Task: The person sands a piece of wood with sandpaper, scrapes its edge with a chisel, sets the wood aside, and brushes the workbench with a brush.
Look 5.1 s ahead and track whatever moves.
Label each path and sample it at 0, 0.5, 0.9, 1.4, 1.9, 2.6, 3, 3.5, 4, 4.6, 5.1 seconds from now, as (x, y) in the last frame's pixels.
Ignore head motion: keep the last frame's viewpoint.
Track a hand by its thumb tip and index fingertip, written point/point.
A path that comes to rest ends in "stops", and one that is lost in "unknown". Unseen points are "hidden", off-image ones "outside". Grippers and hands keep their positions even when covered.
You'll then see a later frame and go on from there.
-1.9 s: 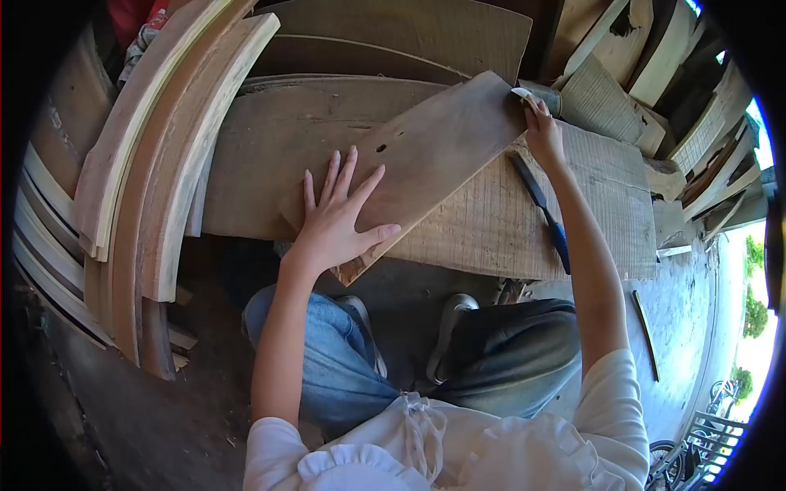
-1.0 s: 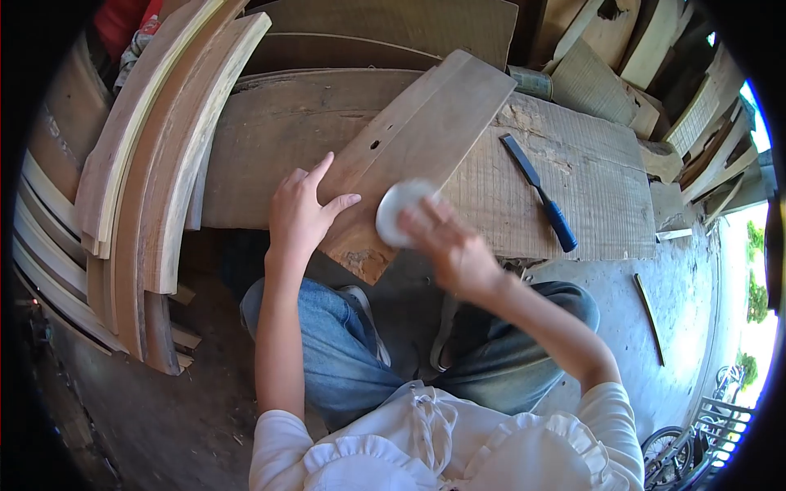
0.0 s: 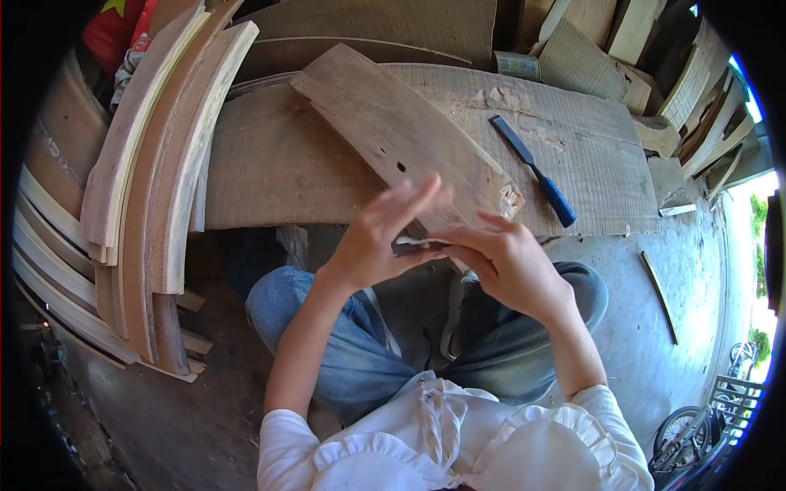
round white sandpaper disc: (420, 242) (446, 265) (419, 208) (359, 122) (324, 101) (339, 118) (426, 233) (331, 116) (429, 258) (316, 161) (324, 161)
left hand: (441, 246)/(443, 183) (436, 276)/(469, 267) (395, 218)/(430, 209) (351, 139)/(368, 120) (319, 117)/(334, 100) (336, 135)/(345, 112) (393, 245)/(441, 233) (331, 135)/(329, 116) (408, 279)/(444, 257) (317, 177)/(323, 157) (321, 167)/(326, 140)
right hand: (458, 253)/(439, 235) (453, 139)/(450, 133) stops

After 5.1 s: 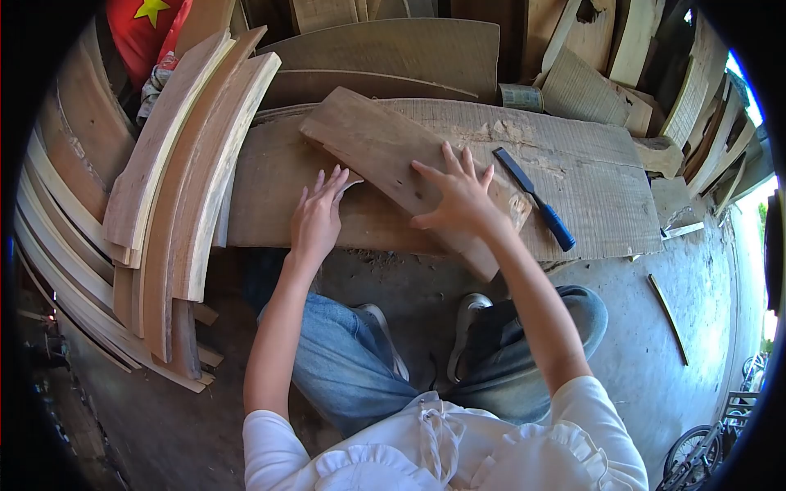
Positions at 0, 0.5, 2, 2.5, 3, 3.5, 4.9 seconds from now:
short brown wooden board: (414, 172) (407, 177) (402, 183) (406, 200) stops
round white sandpaper disc: (340, 189) (379, 211) (324, 172) (314, 237) (306, 258) (302, 247) (350, 179)
left hand: (337, 194)/(342, 170) (369, 229)/(403, 211) (325, 186)/(329, 170) (320, 263)/(327, 234) (306, 284)/(312, 257) (304, 267)/(310, 243) (356, 194)/(354, 178)
right hand: (418, 226)/(416, 165) (436, 209)/(430, 172) (455, 162)/(445, 147) (469, 142)/(465, 127) stops

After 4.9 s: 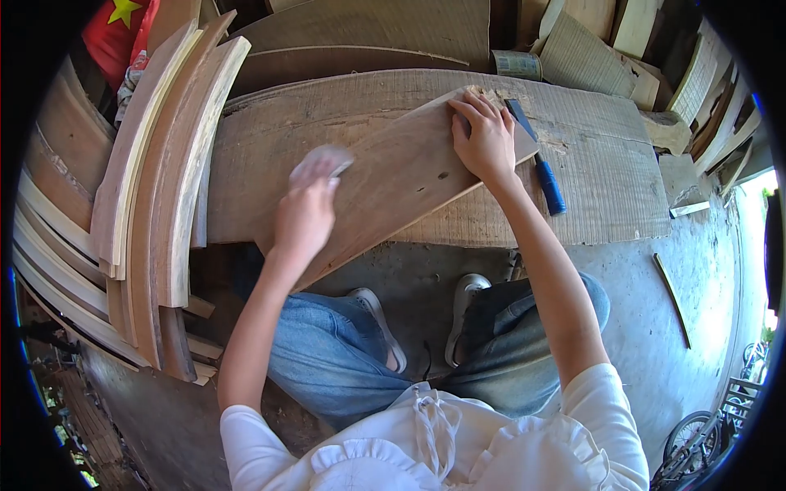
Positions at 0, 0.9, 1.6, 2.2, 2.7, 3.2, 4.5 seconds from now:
round white sandpaper disc: (323, 166) (362, 174) (296, 178) (251, 183) (277, 191) (332, 227) (381, 211)
left hand: (331, 182)/(328, 163) (367, 199)/(376, 172) unknown
right hand: (457, 119)/(454, 102) (459, 118)/(455, 101) (462, 124)/(476, 97) (483, 161)/(501, 134) (482, 160)/(500, 134) unknown

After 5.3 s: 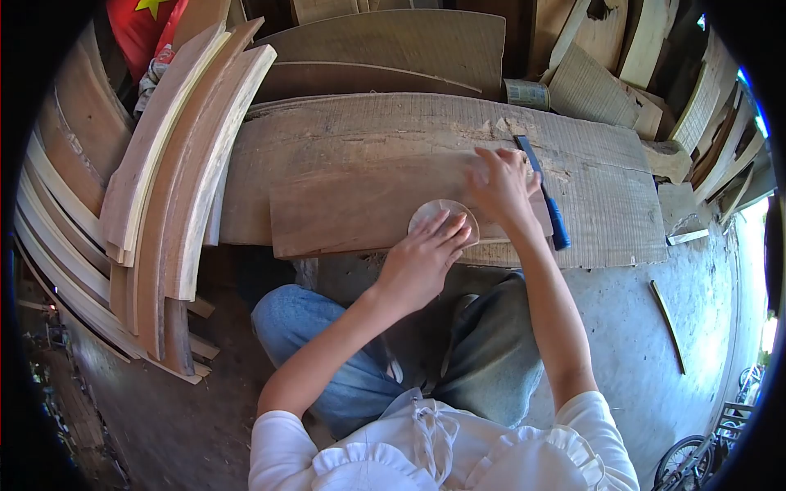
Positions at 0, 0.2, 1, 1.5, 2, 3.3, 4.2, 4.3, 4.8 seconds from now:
round white sandpaper disc: (443, 226) (391, 192) (387, 180) (406, 188) (446, 175) (590, 213) (600, 235) stops
left hand: (455, 252)/(463, 231) (409, 211)/(411, 190) (330, 208)/(318, 175) (331, 208)/(320, 173) (337, 212)/(323, 175) (337, 219)/(328, 184) (333, 217)/(325, 184) (325, 216)/(315, 184) (291, 224)/(265, 220)
right hand: (471, 172)/(480, 152) (425, 209)/(422, 172) (390, 217)/(366, 200) (407, 218)/(381, 197) (441, 195)/(438, 174) (594, 228)/(592, 212) (489, 355)/(474, 328) (510, 325)/(500, 295) (519, 240)/(551, 197)

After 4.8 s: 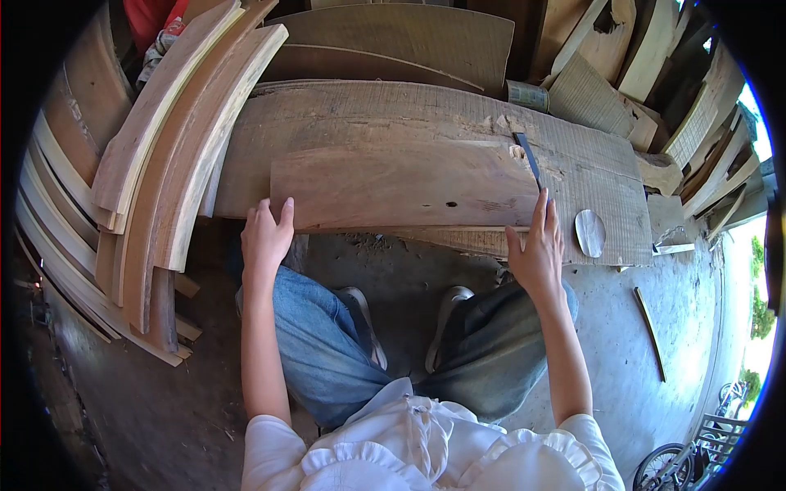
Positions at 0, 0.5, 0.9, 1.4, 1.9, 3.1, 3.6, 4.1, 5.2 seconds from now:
short brown wooden board: (408, 187) (408, 185) (412, 190) (402, 149) (402, 137) (390, 171) (393, 189) (405, 170) (424, 176)
left hand: (291, 199)/(264, 194) (284, 195)/(276, 232) (278, 205)/(277, 247) (247, 166)/(252, 208) (262, 138)/(241, 121) (374, 137)/(351, 162) (374, 162)/(339, 207) (370, 171)/(353, 180) (454, 187)/(451, 161)
right hand: (514, 230)/(547, 190) (525, 207)/(542, 203) (551, 194)/(549, 207) (557, 135)/(562, 126) (552, 115)/(538, 116) (530, 130)/(534, 122) (390, 305)/(404, 319) (426, 248)/(419, 271) (532, 198)/(545, 187)

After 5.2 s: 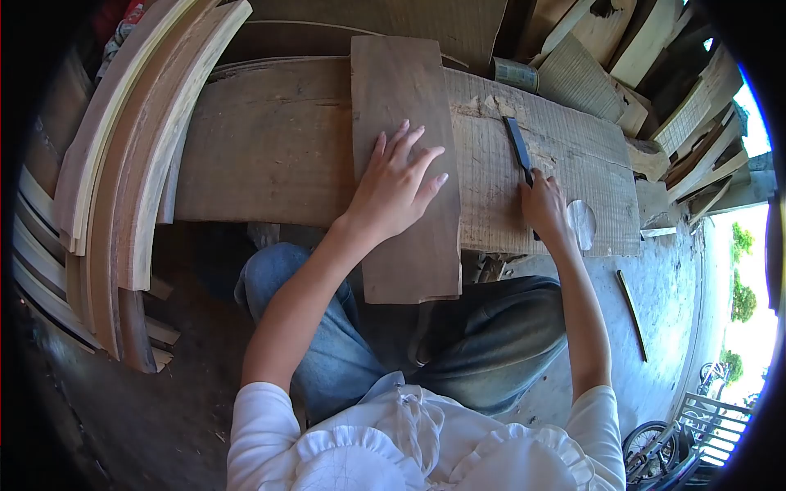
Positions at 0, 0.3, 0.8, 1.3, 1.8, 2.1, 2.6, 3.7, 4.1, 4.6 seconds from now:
short brown wooden board: (405, 166) (406, 168) (404, 174) (404, 177) (405, 181) (406, 181) (407, 181) (403, 174) stops
blue-handled chisel: (527, 174) (525, 237) (485, 287) (483, 292) (484, 293) (479, 291) (478, 260) (478, 250) (479, 239) (477, 253)
left hand: (440, 179)/(437, 149) (442, 181)/(434, 143) (440, 167)/(434, 133) stops
right hand: (522, 187)/(535, 174) (523, 240)/(513, 244) (485, 295)/(472, 300) (480, 297)/(470, 307) (478, 299)/(479, 314) (473, 295)/(474, 310) (473, 260)/(473, 279) (475, 252)/(472, 271) (475, 245)/(475, 266) (470, 259)/(475, 277)

